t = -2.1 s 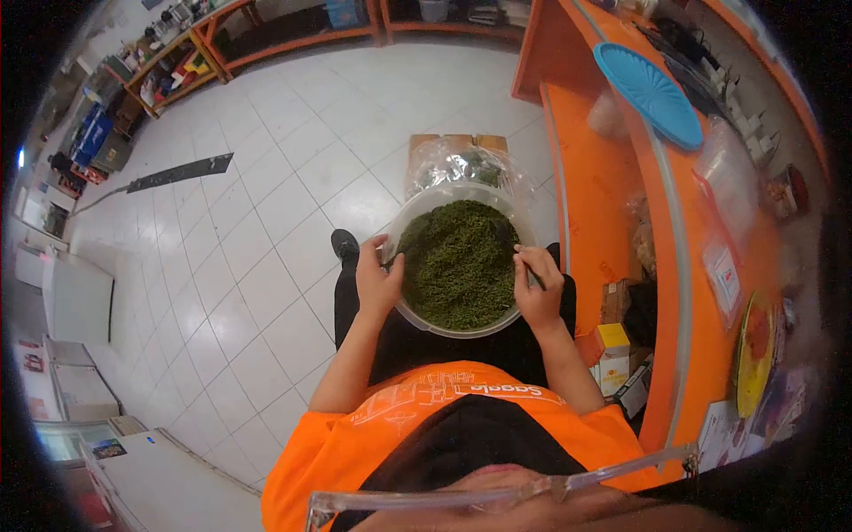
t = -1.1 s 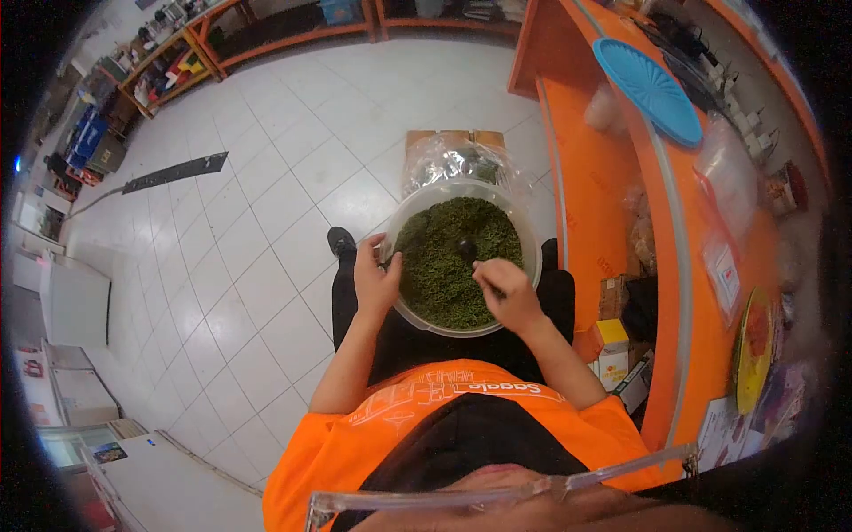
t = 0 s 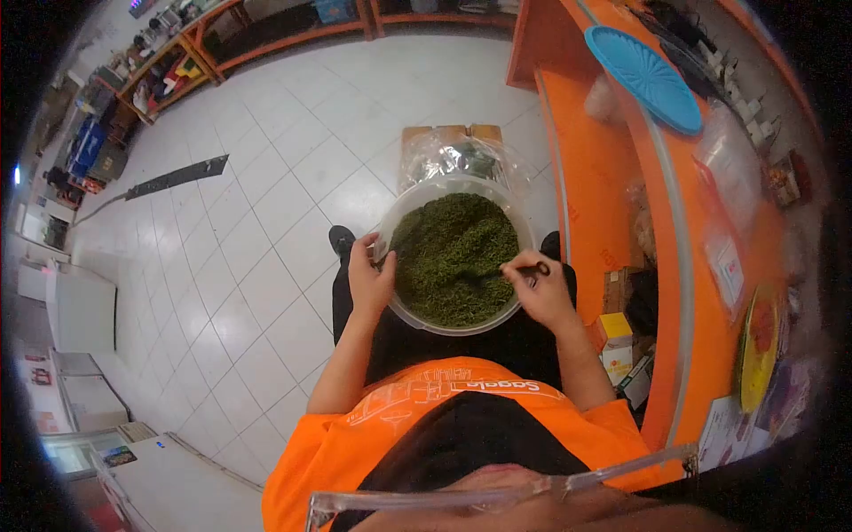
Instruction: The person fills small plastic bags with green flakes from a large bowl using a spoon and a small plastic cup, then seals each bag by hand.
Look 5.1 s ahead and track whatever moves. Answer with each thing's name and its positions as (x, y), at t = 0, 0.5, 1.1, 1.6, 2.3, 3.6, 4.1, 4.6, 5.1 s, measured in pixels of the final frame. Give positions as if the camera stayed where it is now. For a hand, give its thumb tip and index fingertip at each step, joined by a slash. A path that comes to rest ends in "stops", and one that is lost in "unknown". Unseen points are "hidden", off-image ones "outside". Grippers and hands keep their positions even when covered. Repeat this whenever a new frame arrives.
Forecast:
long black measuring spoon: (506, 271) (532, 264) (464, 278) (446, 273) (470, 274) (519, 285) (513, 263) (537, 236) (537, 236)
left hand: (392, 252)/(375, 234) (391, 254)/(376, 236) (391, 254)/(378, 236) (392, 254)/(378, 236) (391, 254)/(377, 236) (391, 254)/(376, 237) (391, 253)/(378, 237) (347, 282)/(360, 252) (370, 285)/(362, 281)
right hand: (506, 272)/(508, 273) (534, 263)/(537, 263) (464, 284)/(466, 280) (451, 274)/(449, 270) (478, 282)/(472, 277) (525, 290)/(526, 284) (516, 267)/(520, 265) (577, 236)/(594, 223) (659, 236)/(698, 216)

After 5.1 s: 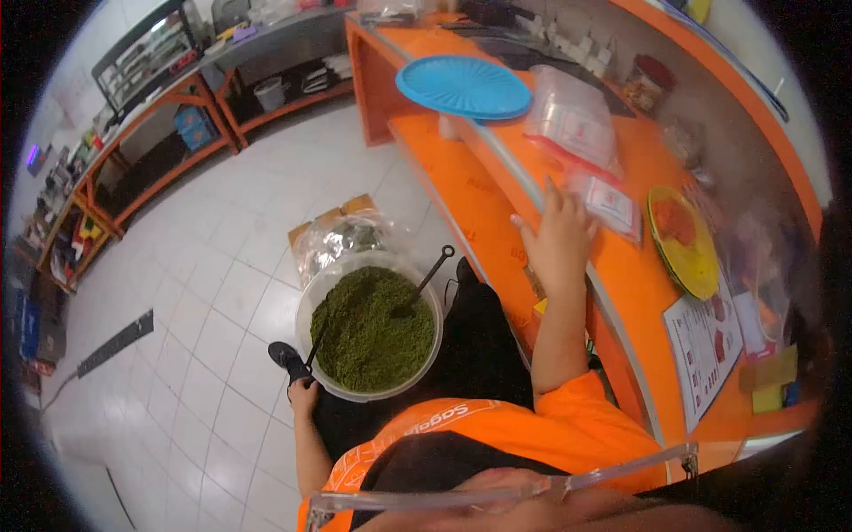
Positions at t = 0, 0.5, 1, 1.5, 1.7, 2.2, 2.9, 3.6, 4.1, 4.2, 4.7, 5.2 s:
small labeled packet of zip bags: (606, 203) (446, 251) (380, 368) (388, 372) (381, 372) (373, 361) (378, 359) (397, 337) (409, 320) (382, 341) (380, 313) (628, 193)
pinkish stack of small zip bags: hidden hidden hidden hidden hidden hidden hidden hidden (398, 336) (426, 311) (395, 378) (569, 185)
left hand: (319, 383)/(311, 382) (352, 369)/(305, 345) (394, 359)/(356, 348) (406, 377)/(371, 388) (401, 376)/(375, 390) (399, 365)/(399, 346) (402, 364)/(403, 347) (397, 355)/(354, 323) (393, 360)/(354, 327) (393, 358)/(347, 327) (327, 383)/(353, 309) (382, 379)/(390, 320)
right hand: (524, 219)/(550, 181) (447, 302)/(438, 289) (410, 379)/(413, 370) (421, 369)/(423, 364) (420, 356)/(417, 353) (405, 374)/(395, 352) (411, 377)/(398, 355) (433, 330)/(433, 321) (419, 339)/(409, 308) (435, 325)/(421, 301) (408, 363)/(393, 349) (599, 206)/(604, 180)

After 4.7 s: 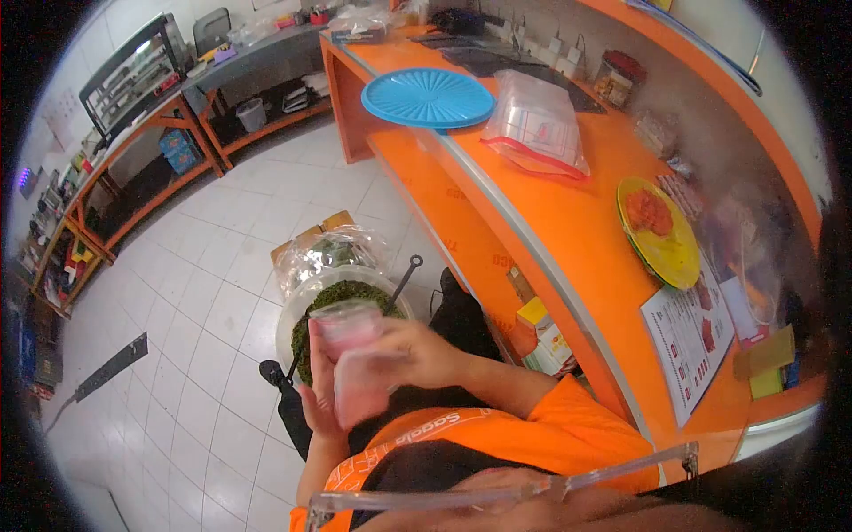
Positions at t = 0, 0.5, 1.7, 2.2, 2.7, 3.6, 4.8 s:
small labeled packet of zip bags: (346, 323) (587, 185) (587, 206) stops
pinkish stack of small zip bags: (362, 386) (520, 183) (333, 379) (364, 395) (337, 393) (334, 387) (354, 387)
small clear zip bag: hidden hidden hidden hidden (342, 339) (333, 323) (324, 346)
left hand: (293, 390)/(320, 321) (347, 386)/(357, 329) (299, 356)/(314, 333) (339, 361)/(361, 348) (325, 356)/(326, 324) (343, 366)/(326, 367) (354, 376)/(349, 363)
right hand: (374, 370)/(360, 357) (553, 201)/(556, 175) (359, 392)/(340, 382) (370, 365)/(361, 353) (373, 328)/(369, 323) (358, 354)/(367, 346) (359, 364)/(340, 345)

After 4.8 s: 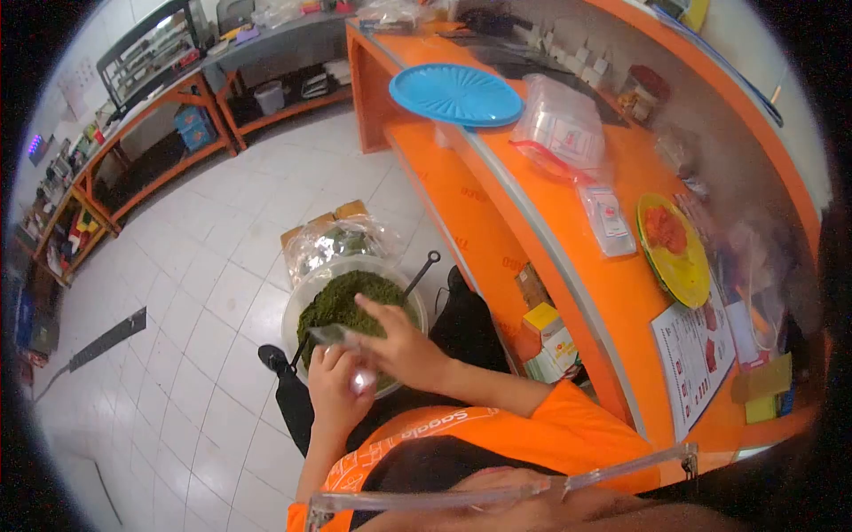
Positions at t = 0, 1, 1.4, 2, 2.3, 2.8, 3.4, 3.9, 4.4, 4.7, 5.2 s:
long black measuring spoon: (417, 279) (368, 334) (383, 297) (373, 287) (328, 361) (347, 355) (360, 332) (344, 350) (340, 337) (355, 271) (347, 334)
pinkish stack of small zip bags: (362, 380) (306, 351) (313, 351) (326, 353) (321, 349) (330, 354) (316, 355) (333, 359) (316, 353) (303, 352) (310, 355)
small clear zip bag: (335, 336) (319, 337) (327, 337) (339, 336) (334, 336) (334, 337) (343, 341) (345, 348) (338, 345) (344, 266) hidden
left hand: (363, 369)/(359, 356) (335, 350)/(299, 316) (343, 349)/(310, 314) (350, 354)/(325, 318) (342, 348)/(313, 318) (354, 351)/(320, 319) (329, 343)/(322, 337) (337, 361)/(334, 347) (329, 342)/(317, 332) (314, 344)/(290, 322) (330, 341)/(319, 325)
right hand: (369, 357)/(352, 337) (374, 341)/(377, 337) (386, 302)/(387, 306) (377, 285)/(375, 292) (352, 368)/(345, 362) (352, 348)/(347, 342) (359, 328)/(354, 321) (357, 346)/(351, 339) (346, 337)/(361, 337) (340, 281)/(338, 285) (349, 328)/(339, 323)

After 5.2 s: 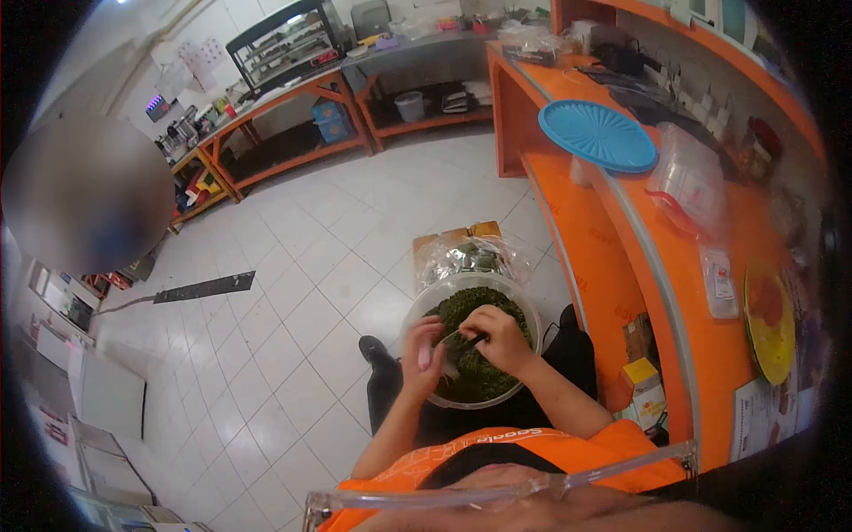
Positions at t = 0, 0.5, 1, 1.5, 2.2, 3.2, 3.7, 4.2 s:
long black measuring spoon: (477, 340) (480, 338) (467, 356) (503, 341) (508, 312) (484, 366) (473, 338) (472, 349)
pinkish stack of small zip bags: (425, 354) (442, 362) (441, 364) (445, 357) (426, 354) (438, 356) (435, 360) (437, 367)
small clear zip bag: (453, 347) (453, 322) (444, 334) (459, 342) (438, 340) (452, 340) (456, 345) (457, 348)
left hand: (447, 345)/(441, 328) (459, 353)/(452, 346) (449, 354)/(445, 353) (461, 356)/(453, 329) (452, 350)/(425, 321) (458, 354)/(438, 329) (452, 350)/(442, 338) (448, 353)/(446, 347)
right hand: (471, 338)/(465, 330) (463, 349)/(470, 346) (475, 349)/(466, 343) (481, 342)/(484, 334) (489, 316)/(491, 326) (469, 354)/(465, 349) (474, 342)/(467, 331) (466, 350)/(466, 346)

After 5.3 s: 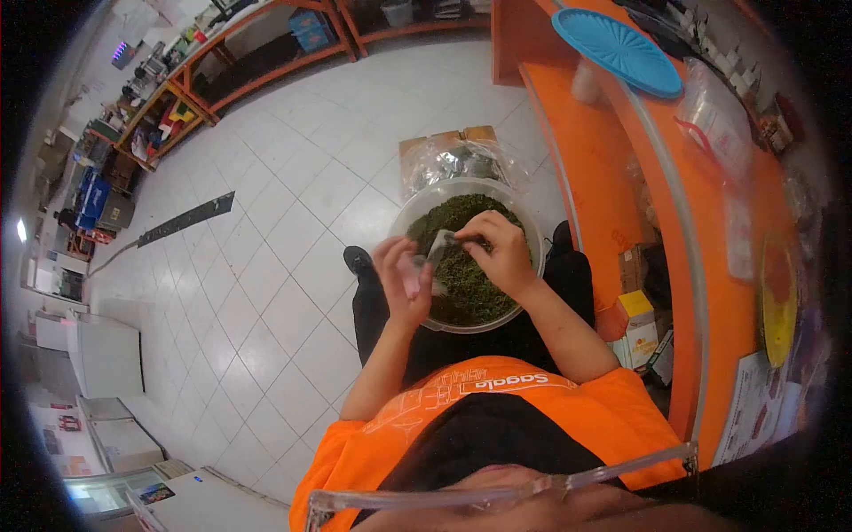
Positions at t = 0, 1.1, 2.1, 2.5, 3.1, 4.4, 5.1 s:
long black measuring spoon: (469, 241) (455, 251) (487, 245) (519, 218) (543, 206) (461, 270) (449, 278)
pinkish stack of small zip bags: (414, 281) (421, 281) (419, 274) (419, 274) (435, 273) (429, 288) (422, 284)
small clear zip bag: (438, 249) (433, 250) (433, 259) (432, 259) (449, 257) (452, 268) hidden
left hand: (429, 264)/(406, 241) (429, 265)/(424, 267) (455, 275)/(419, 237) (451, 274)/(414, 236) (463, 276)/(436, 238) (437, 280)/(442, 268) (431, 271)/(427, 244)
right hand: (468, 244)/(462, 234) (466, 256)/(463, 247) (476, 254)/(478, 256) (505, 216)/(497, 230) (521, 206)/(510, 216) (462, 268)/(460, 262) (449, 275)/(443, 262)

